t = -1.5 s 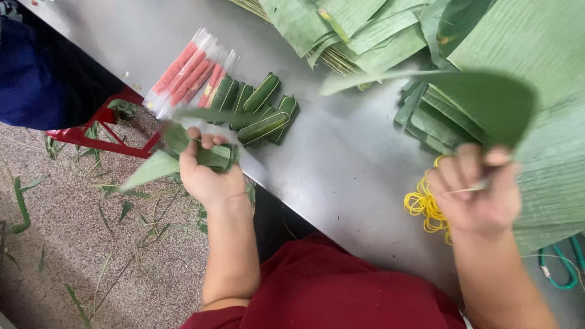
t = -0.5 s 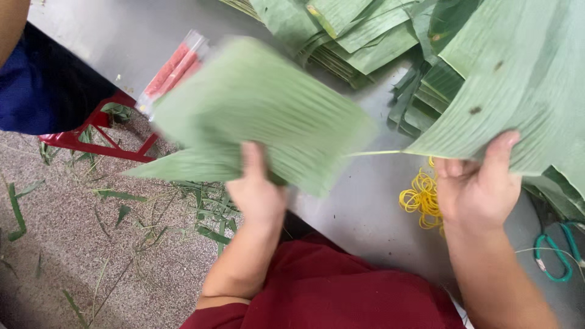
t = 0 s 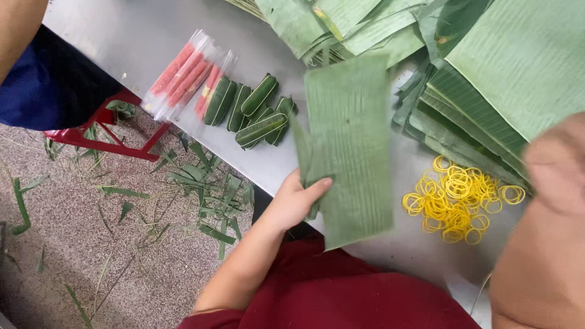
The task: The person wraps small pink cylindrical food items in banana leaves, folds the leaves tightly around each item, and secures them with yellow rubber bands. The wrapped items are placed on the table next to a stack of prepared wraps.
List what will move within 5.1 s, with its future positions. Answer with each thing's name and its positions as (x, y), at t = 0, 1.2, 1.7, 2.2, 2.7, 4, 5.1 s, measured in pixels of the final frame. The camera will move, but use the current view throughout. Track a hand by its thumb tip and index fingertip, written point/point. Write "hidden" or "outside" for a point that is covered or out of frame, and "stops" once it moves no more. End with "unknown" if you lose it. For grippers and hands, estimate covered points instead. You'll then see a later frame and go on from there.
rectangular banana leaf wrapper: (352, 151) (368, 150) stops
narrow banana leaf strips: (303, 155) (222, 148) (340, 157) (344, 168) (332, 158) (334, 154) (362, 172)
large banana leaf sheet: hidden (504, 84) (534, 80) stops
left hand: (327, 181)/(325, 165) (225, 138)/(234, 144) (328, 159)/(337, 145) (346, 179)/(362, 167) (340, 163)/(353, 151) (337, 161)/(351, 150) (355, 202)/(363, 194)
right hand: (580, 127)/(575, 112) (481, 117)/(486, 110) (376, 173)/(370, 155) (366, 175)/(368, 157) (392, 133)/(387, 136) (416, 233)/(399, 211) (364, 158)/(358, 145)

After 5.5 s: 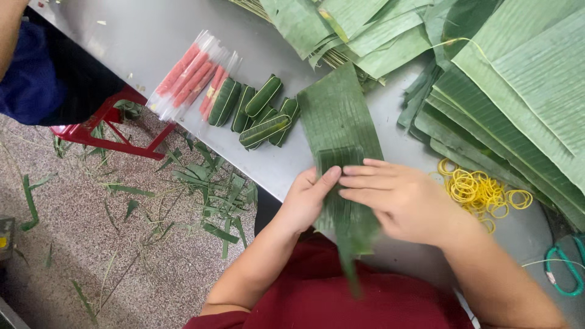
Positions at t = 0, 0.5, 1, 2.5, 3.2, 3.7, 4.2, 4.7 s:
rectangular banana leaf wrapper: (340, 133) (340, 133) (360, 155) (357, 160) stops
narrow banana leaf strips: (346, 192) (365, 211) (353, 172) (355, 179) (357, 174) (357, 174) (354, 175) (353, 169)
pink food stick in plastic: (213, 89) (213, 89) (213, 89) (218, 96) (340, 197) (356, 200) (358, 193) hidden
left hand: (333, 169)/(348, 174) (370, 216)/(367, 209) (339, 251)/(355, 239) (224, 103)/(214, 100) (343, 194)/(345, 189) (332, 196)/(340, 193) (349, 214)/(345, 196) (349, 201)/(351, 182)
right hand: (370, 205)/(345, 190) (370, 199)/(372, 192) (366, 201)/(349, 183) (344, 223)/(338, 198) (361, 214)/(354, 195) (378, 207)/(374, 214) (367, 214)/(367, 194) (366, 201)/(365, 183)

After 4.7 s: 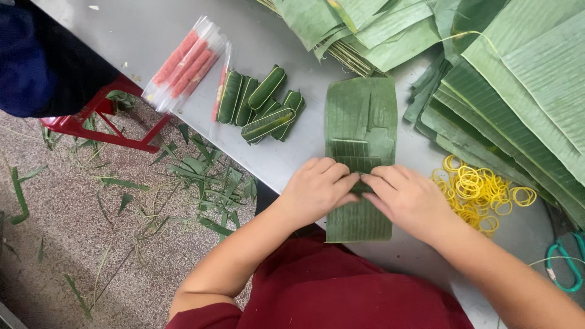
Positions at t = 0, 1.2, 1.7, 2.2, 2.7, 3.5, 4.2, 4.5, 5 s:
rectangular banana leaf wrapper: (361, 155) (361, 154) (359, 146) (359, 153) (357, 146) (359, 125) (355, 184) (355, 202) (336, 181)
narrow banana leaf strips: (355, 163) (349, 192) hidden hidden hidden hidden hidden hidden hidden
left hand: (350, 195)/(353, 177) (346, 231)/(361, 223) (357, 195)/(357, 189) (356, 225)/(355, 210) (352, 208)/(350, 194) (351, 161)/(349, 131) (365, 202)/(353, 174) (367, 219)/(366, 189) (361, 179)/(344, 157)
right hand: (368, 196)/(367, 178) (370, 252)/(364, 198) (369, 207)/(370, 191) (367, 227)/(368, 206) (365, 208)/(362, 184) (364, 160)/(363, 134) (374, 195)/(372, 176) (378, 187)/(369, 170) (354, 214)/(359, 171)

